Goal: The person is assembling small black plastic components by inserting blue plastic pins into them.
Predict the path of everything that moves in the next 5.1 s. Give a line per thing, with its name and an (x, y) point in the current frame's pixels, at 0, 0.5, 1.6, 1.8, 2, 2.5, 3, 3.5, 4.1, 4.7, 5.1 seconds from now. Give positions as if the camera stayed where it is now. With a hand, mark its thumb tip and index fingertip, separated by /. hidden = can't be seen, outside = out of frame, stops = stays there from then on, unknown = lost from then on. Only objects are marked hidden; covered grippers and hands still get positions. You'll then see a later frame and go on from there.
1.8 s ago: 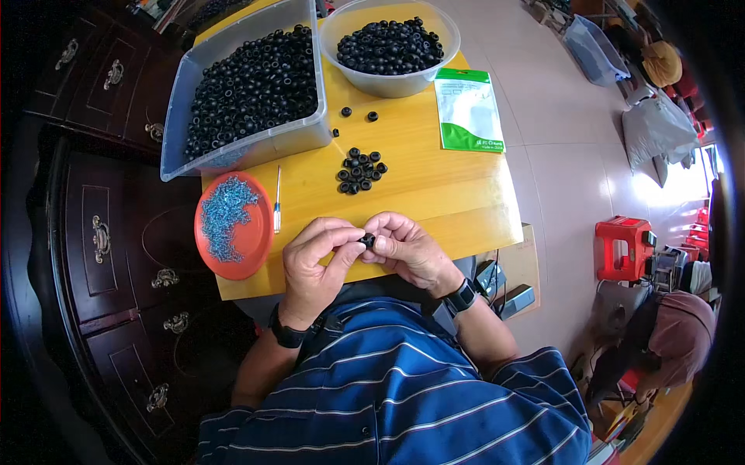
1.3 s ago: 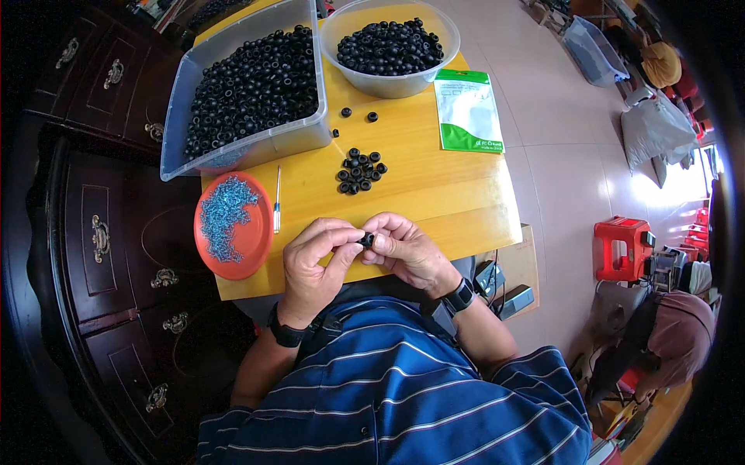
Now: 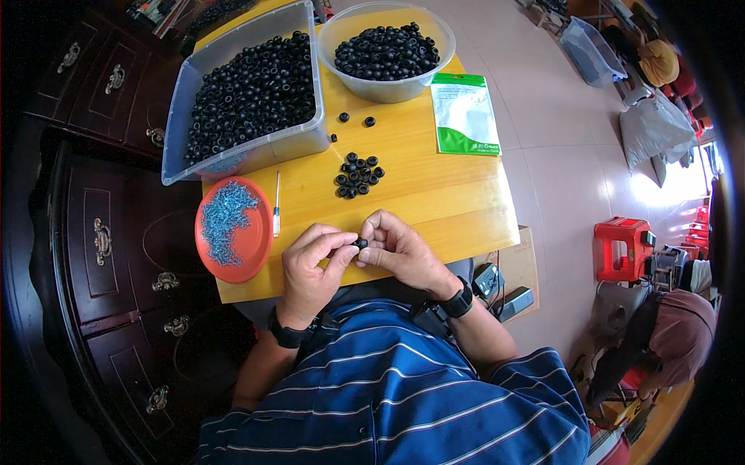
black plastic ring: (361, 243) (361, 243) (362, 253) (364, 251) (362, 258) (358, 269) (356, 272) (355, 270) (346, 273) (357, 226) hidden
left hand: (351, 247)/(352, 237) (350, 247)/(350, 237) (355, 265)/(352, 255) (356, 262)/(353, 254) (356, 271)/(353, 252) (356, 286)/(360, 261) (362, 283)/(356, 269) (359, 280)/(352, 263) (348, 279)/(342, 265) (349, 280)/(342, 250) (329, 284)/(322, 269)
right hand: (361, 251)/(363, 240) (370, 240)/(363, 231) (370, 251)/(365, 241) (371, 249)/(365, 240) (371, 252)/(364, 243) (366, 265)/(371, 257) (361, 270)/(372, 261) (360, 261)/(367, 255) (350, 267)/(359, 261) (360, 225)/(370, 218) (420, 87)/(429, 67)

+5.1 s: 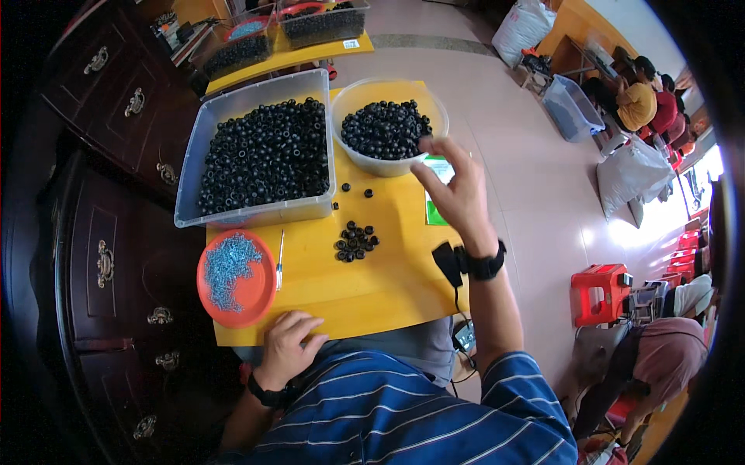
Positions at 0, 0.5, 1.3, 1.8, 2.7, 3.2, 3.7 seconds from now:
black plastic ring: (374, 241) (374, 241) (374, 241) (374, 241) (387, 244) (405, 240) (399, 256)
left hand: (324, 336)/(318, 322) (325, 345)/(319, 324) (328, 332)/(320, 312) (328, 331)/(319, 311) (300, 263)/(299, 248) (250, 282)/(250, 272) (257, 279)/(255, 277)
right hand: (418, 166)/(427, 148) (471, 242)/(479, 238) (468, 227)/(475, 225) (430, 235)/(433, 225) (383, 244)/(385, 236) (404, 238)/(406, 230) (400, 251)/(400, 243)

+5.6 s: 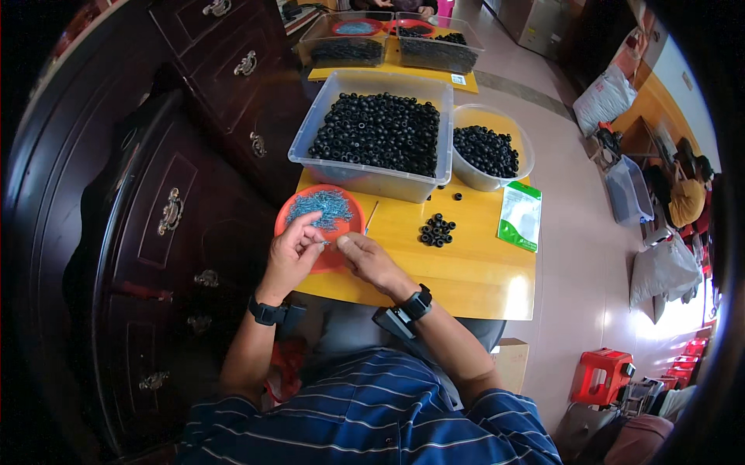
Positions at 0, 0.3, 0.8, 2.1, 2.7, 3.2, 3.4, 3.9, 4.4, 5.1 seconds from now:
small blue pin: (325, 242) (319, 245) (309, 237) (381, 271) (382, 268) (387, 270) (385, 270) (384, 268) (385, 270) (392, 273)
left hand: (319, 245)/(319, 215) (317, 246)/(315, 215) (307, 243)/(307, 221) (375, 275)/(378, 266) (375, 271)/(376, 266) (379, 272)/(380, 265) (379, 272)/(381, 265) (374, 271)/(376, 265) (377, 274)/(380, 266) (385, 273)/(385, 270)
right hand: (340, 238)/(335, 252) (323, 239)/(324, 246) (316, 242)/(320, 247) (390, 265)/(381, 280) (387, 268)/(383, 270) (394, 270)/(388, 269) (392, 270)/(386, 270) (389, 271)/(386, 268) (386, 274)/(382, 270) (414, 281)/(408, 271)

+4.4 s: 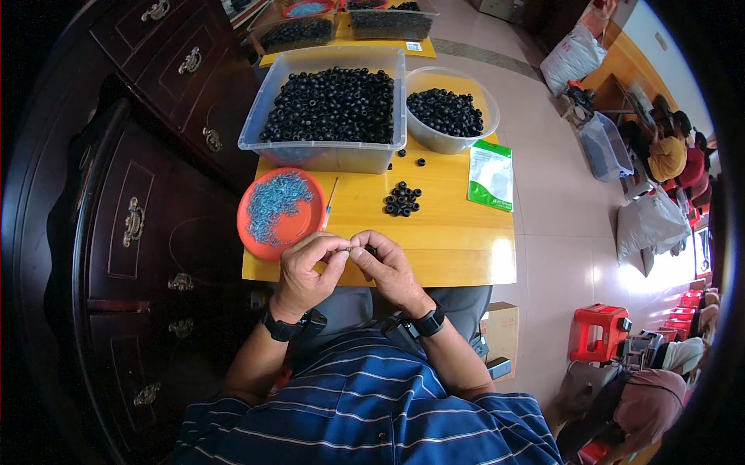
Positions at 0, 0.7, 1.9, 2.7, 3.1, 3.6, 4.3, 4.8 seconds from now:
black plastic ring: (370, 250) (385, 253) (378, 258) (400, 252) stops
small blue pin: (350, 248) (359, 249) hidden hidden hidden hidden hidden (390, 239)
left hand: (343, 252)/(344, 244) (352, 251)/(351, 247) (372, 259)/(377, 251) (394, 257)/(400, 244) (382, 217)/(382, 204) (395, 207)/(398, 198) (388, 197)/(387, 190) (385, 238)/(383, 235)
right hand: (353, 251)/(348, 248) (384, 255)/(378, 245) (381, 259)/(375, 253) (401, 248)/(386, 251) (416, 247)/(406, 243) (410, 249)/(405, 243) (408, 248)/(397, 242) (405, 251)/(398, 242)

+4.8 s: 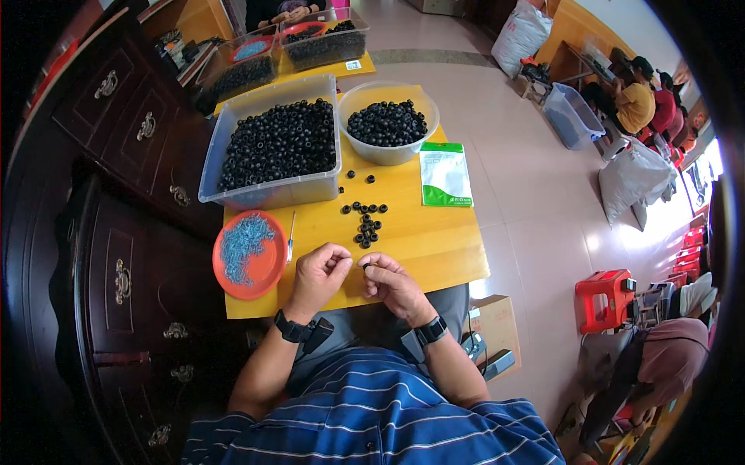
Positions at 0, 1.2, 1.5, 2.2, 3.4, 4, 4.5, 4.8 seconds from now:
black plastic ring: (367, 267) (350, 275) (349, 274) (344, 277) (344, 275) (346, 275) (346, 281) (346, 282)
small blue pin: (353, 259) (341, 273) (339, 272) hidden hidden hidden hidden hidden
left hand: (347, 260)/(345, 257) (333, 273)/(337, 269) (334, 275)/(333, 271) (336, 280)/(337, 274) (334, 277)/(334, 272) (339, 279)/(337, 275) (340, 285)/(337, 279) (341, 289)/(337, 282)
right hand: (369, 268)/(361, 261) (358, 271)/(346, 266) (358, 273)/(346, 268) (354, 275)/(342, 271) (350, 278)/(346, 268) (354, 273)/(349, 268) (356, 280)/(348, 273) (356, 281)/(348, 275)

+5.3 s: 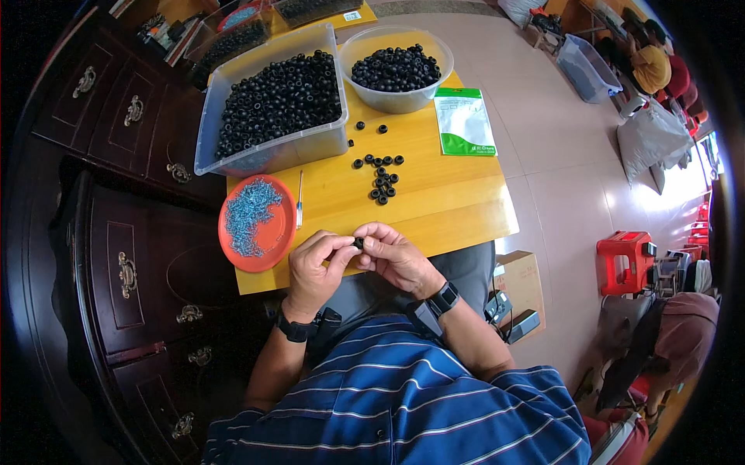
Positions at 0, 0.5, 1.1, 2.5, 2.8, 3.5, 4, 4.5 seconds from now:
black plastic ring: (359, 243) (360, 244) (357, 243) (354, 251) (352, 249) (350, 256) (354, 254) (345, 261)
left hand: (352, 248)/(349, 242) (351, 248)/(349, 241) (351, 248)/(348, 242) (359, 261)/(354, 247) (356, 256)/(352, 242) (358, 264)/(351, 246) (362, 260)/(355, 248) (355, 270)/(348, 257)
right hand: (370, 239)/(359, 234) (371, 232)/(358, 244) (366, 229)/(359, 245) (363, 233)/(358, 261) (362, 237)/(357, 256) (358, 250)/(351, 263) (363, 243)/(356, 256) (351, 253)/(344, 264)

